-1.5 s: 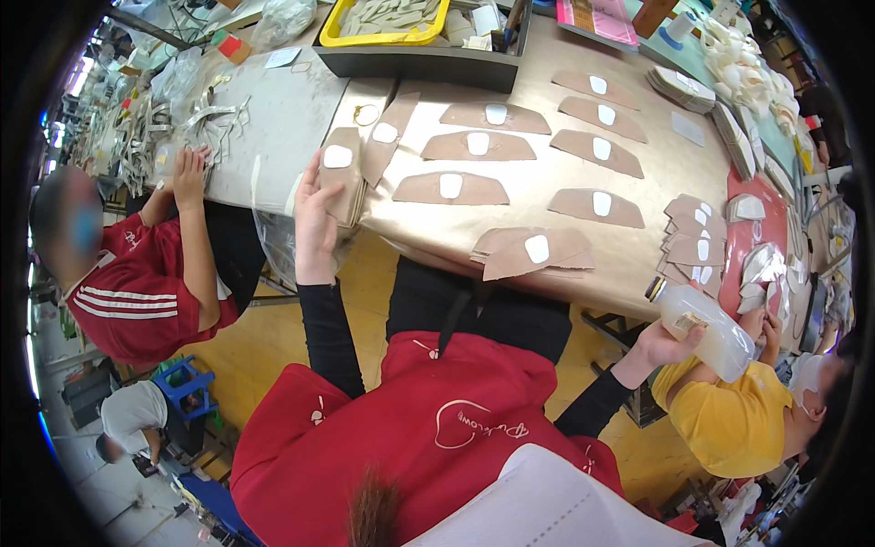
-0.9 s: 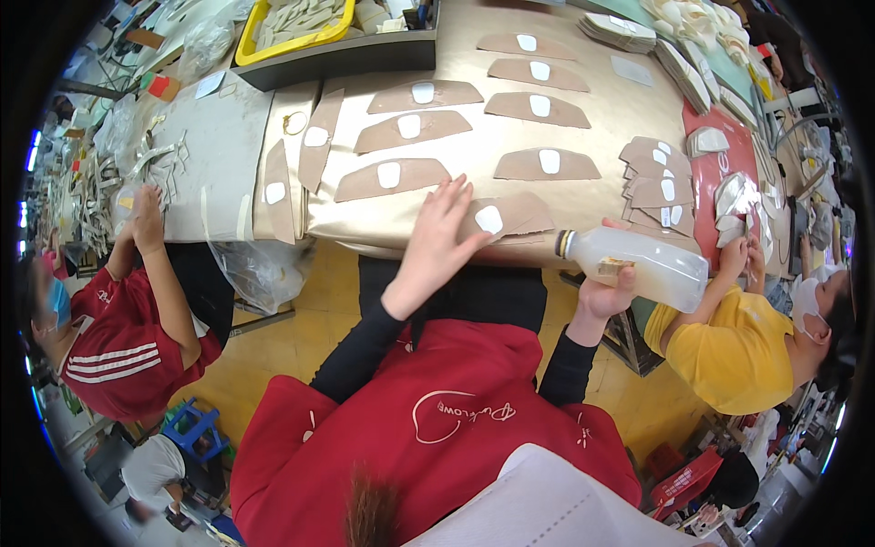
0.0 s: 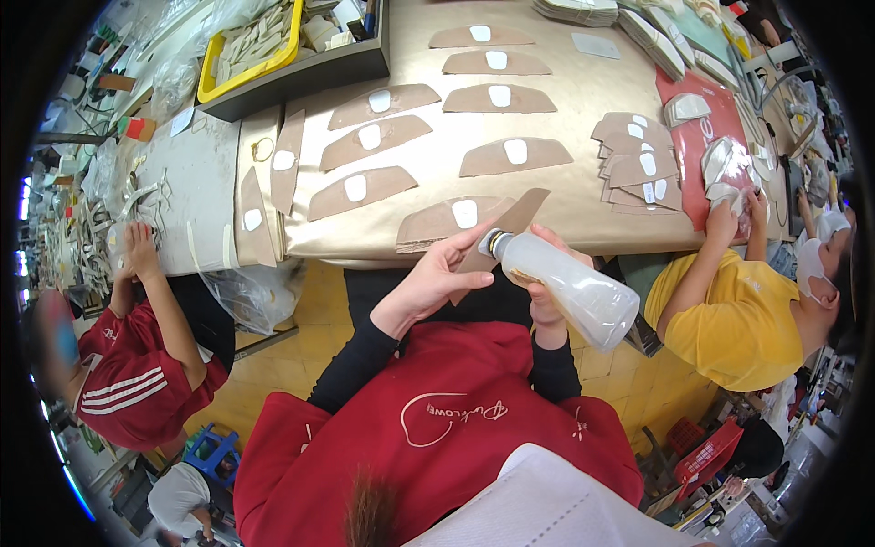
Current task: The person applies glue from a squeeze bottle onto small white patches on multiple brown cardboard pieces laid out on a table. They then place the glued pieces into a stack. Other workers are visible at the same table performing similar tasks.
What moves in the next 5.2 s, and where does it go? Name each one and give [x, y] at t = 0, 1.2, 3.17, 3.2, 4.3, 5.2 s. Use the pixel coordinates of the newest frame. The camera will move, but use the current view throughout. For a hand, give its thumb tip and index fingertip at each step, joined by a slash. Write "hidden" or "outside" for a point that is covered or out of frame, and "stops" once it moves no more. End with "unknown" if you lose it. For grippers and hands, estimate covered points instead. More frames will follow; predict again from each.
translucent plastic glue bottle: [566, 286] [566, 278] [586, 261] [592, 261] [642, 238] [641, 241]
brown piece with white patch: [498, 238] [487, 246] [487, 256] [486, 255] [238, 163] [347, 229]
left hand: [490, 273]/[496, 220] [486, 277]/[491, 223] [480, 291]/[490, 235] [478, 292]/[488, 235] [245, 171]/[237, 154] [321, 220]/[307, 201]
right hand: [521, 287]/[541, 235] [495, 266]/[517, 230] [530, 253]/[551, 214] [541, 247]/[560, 210] [650, 236]/[640, 213] [644, 239]/[636, 211]

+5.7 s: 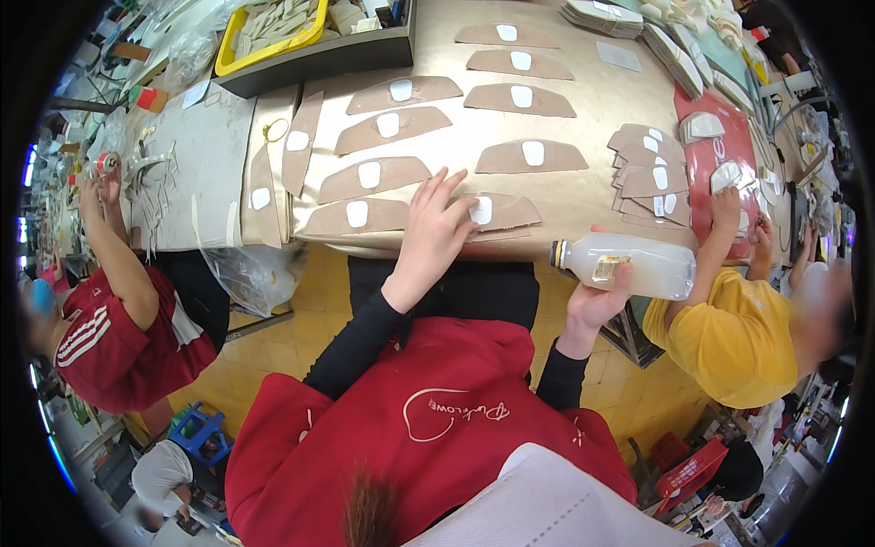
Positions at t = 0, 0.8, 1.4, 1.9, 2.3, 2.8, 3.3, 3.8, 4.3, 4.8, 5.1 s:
translucent plastic glue bottle: [628, 265] [556, 205] [570, 212] [578, 216] [601, 258] [573, 300] [562, 313] [568, 298] [559, 297] [571, 292] [586, 287]
brown piece with white patch: [481, 211] [481, 211] [481, 211] [476, 209] [472, 226] [493, 244] stops
left hand: [473, 224]/[472, 202] [470, 214]/[471, 207] [463, 237]/[468, 214] [473, 227]/[473, 216] [473, 227]/[471, 218] [488, 259]/[499, 227] [490, 268]/[499, 229] [498, 270]/[512, 236] [492, 283]/[505, 235] [482, 283]/[497, 228] [487, 287]/[499, 240]
right hand: [632, 262]/[626, 230] [561, 208]/[526, 192] [588, 218]/[547, 194] [601, 225]/[557, 203] [605, 280]/[583, 235] [522, 307]/[562, 252] [506, 306]/[555, 270] [509, 292]/[557, 247] [505, 292]/[542, 246] [509, 286]/[541, 242] [543, 273]/[572, 226]

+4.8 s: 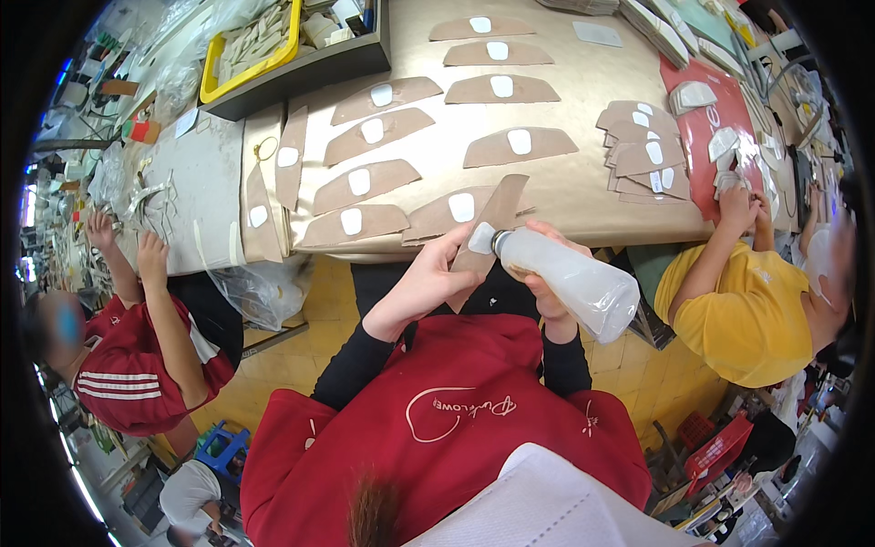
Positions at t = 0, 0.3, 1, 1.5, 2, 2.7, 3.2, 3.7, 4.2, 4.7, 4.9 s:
translucent plastic glue bottle: [569, 279] [583, 272] [580, 261] [682, 292] [644, 267] [599, 284] [576, 273] [566, 279] [572, 275] [620, 251] [646, 252]
brown piece with white patch: [483, 239] [483, 242] [509, 250] [555, 209] stops
brown piece with white patch: [462, 206] [462, 206] [462, 206] [462, 206] [462, 208] [486, 216] [502, 233] [502, 235] [497, 230] [493, 233] [484, 228]
left hand: [479, 277]/[490, 221] [484, 282]/[493, 233] [503, 284]/[526, 239] [539, 222]/[539, 175] [459, 220]/[452, 193] [488, 247]/[489, 200] [502, 267]/[508, 217] [499, 271]/[506, 214] [493, 273]/[499, 213] [485, 276]/[497, 218] [479, 272]/[489, 213]
right hand: [506, 278]/[533, 231] [537, 262]/[564, 211] [541, 257]/[555, 217] [682, 281]/[691, 264] [634, 256]/[648, 232] [566, 301]/[594, 237] [519, 260]/[554, 217] [505, 268]/[528, 228] [517, 264]/[537, 224] [595, 247]/[608, 201] [643, 262]/[637, 211]

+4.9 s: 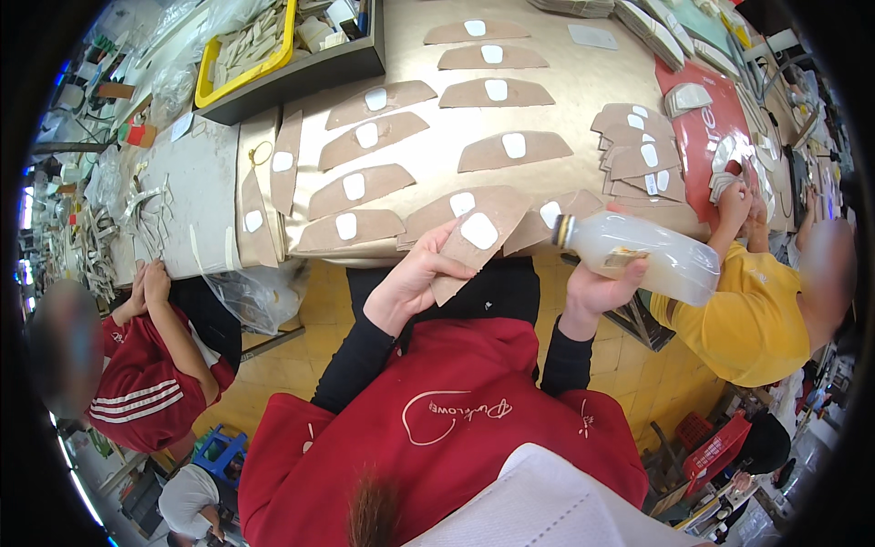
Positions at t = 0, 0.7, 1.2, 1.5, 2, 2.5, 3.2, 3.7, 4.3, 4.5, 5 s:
translucent plastic glue bottle: [641, 256] [649, 262] [633, 266] [629, 262] [627, 263] [617, 269] [602, 270] [602, 290] [570, 280] [566, 281] [568, 274]
brown piece with white patch: [479, 232] [387, 180] [304, 158] [310, 165] stops
brown piece with white patch: [462, 204] [462, 204] [462, 204] [462, 204] [462, 204] [462, 204] [466, 217] [494, 222] [503, 232] [501, 232] [489, 225]
left hand: [474, 277]/[484, 218] [397, 221]/[381, 170] [308, 172]/[297, 154] [301, 186]/[295, 173] [303, 191]/[294, 175] [469, 221]/[464, 184] [455, 215]/[454, 205] [498, 252]/[497, 200] [501, 269]/[504, 220] [493, 279]/[500, 221] [484, 273]/[491, 207]
right hand: [638, 265]/[632, 214] [639, 264]/[641, 220] [618, 267]/[625, 222] [612, 263]/[617, 218] [612, 265]/[615, 221] [601, 277]/[609, 227] [583, 288]/[578, 232] [578, 326]/[600, 244] [515, 267]/[538, 225] [507, 274]/[532, 230] [512, 266]/[534, 225]

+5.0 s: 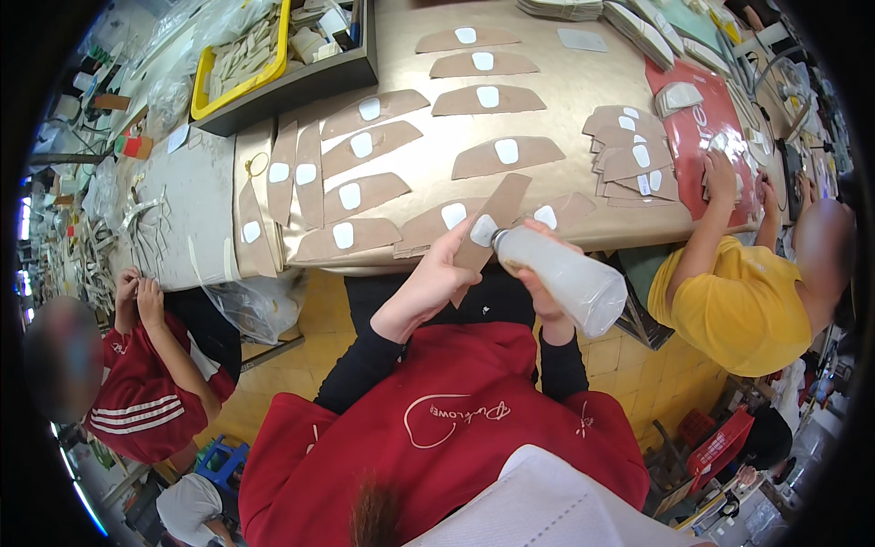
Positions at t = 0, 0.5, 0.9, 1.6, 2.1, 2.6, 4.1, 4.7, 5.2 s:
translucent plastic glue bottle: [563, 276] [567, 273] [628, 265] [647, 250] [651, 252] [645, 250] [571, 291] [547, 287] [563, 275]
brown piece with white patch: [484, 231] [493, 246] [468, 238] [322, 222] [382, 218] [374, 206] stops
brown piece with white patch: [454, 215] [454, 215] [454, 215] [454, 215] [454, 215] [454, 215] [484, 249] stops
left hand: [480, 278]/[486, 213] [487, 284]/[498, 220] [463, 284]/[468, 221] [335, 254]/[317, 215] [364, 252]/[368, 212] [341, 221]/[339, 198] [488, 268]/[491, 225] [487, 284]/[492, 228] [478, 291]/[489, 232]
right hand: [508, 271]/[529, 229] [516, 280]/[537, 229] [610, 263]/[621, 214] [650, 258]/[639, 214] [653, 261]/[645, 217] [646, 259]/[636, 215] [532, 299]/[546, 235] [491, 284]/[511, 231] [503, 263]/[521, 230]

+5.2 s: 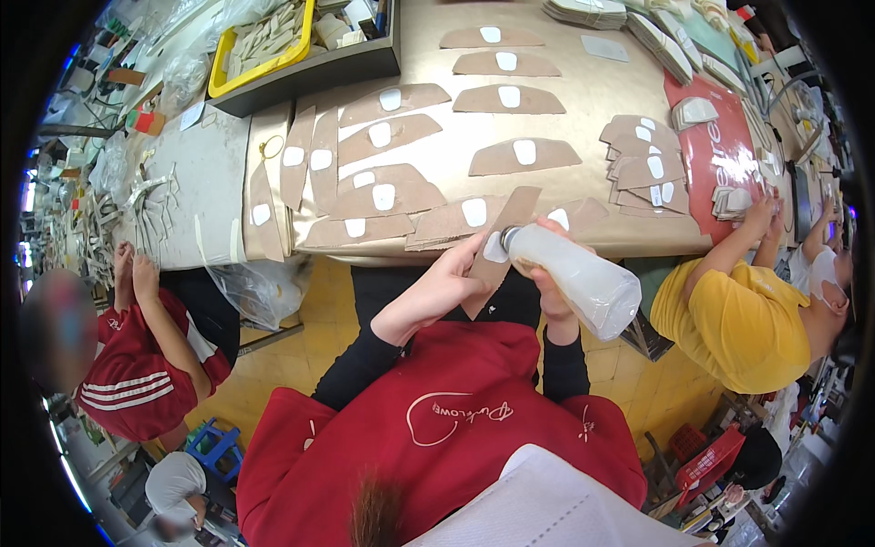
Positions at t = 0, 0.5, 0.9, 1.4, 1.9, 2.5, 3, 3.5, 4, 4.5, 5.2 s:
translucent plastic glue bottle: [574, 278] [557, 292] [560, 286] [620, 257] [612, 249] [614, 263] [614, 278] [600, 283] [554, 294] [571, 285] [573, 286]
brown piece with white patch: [498, 246] [491, 241] [488, 242] [450, 221] [264, 199] [274, 211] stops
brown piece with white patch: [474, 212] [474, 212] [474, 212] [474, 212] [474, 212] [474, 212] [474, 212] [473, 229] [485, 250] [494, 253] [485, 245]
left hand: [487, 288]/[502, 230] [485, 283]/[498, 225] [485, 285]/[501, 231] [446, 257]/[458, 203] [278, 216]/[260, 193] [348, 218]/[335, 192] [465, 229]/[466, 198] [467, 247]/[453, 242] [488, 284]/[491, 229] [481, 287]/[492, 236] [478, 278]/[486, 222]
right hand: [516, 262]/[536, 230] [507, 287]/[523, 246] [503, 287]/[526, 236] [585, 254]/[598, 211] [583, 249]/[593, 209] [583, 260]/[597, 215] [590, 279]/[601, 235] [573, 293]/[592, 244] [496, 291]/[529, 244] [505, 276]/[534, 235] [509, 280]/[546, 237]

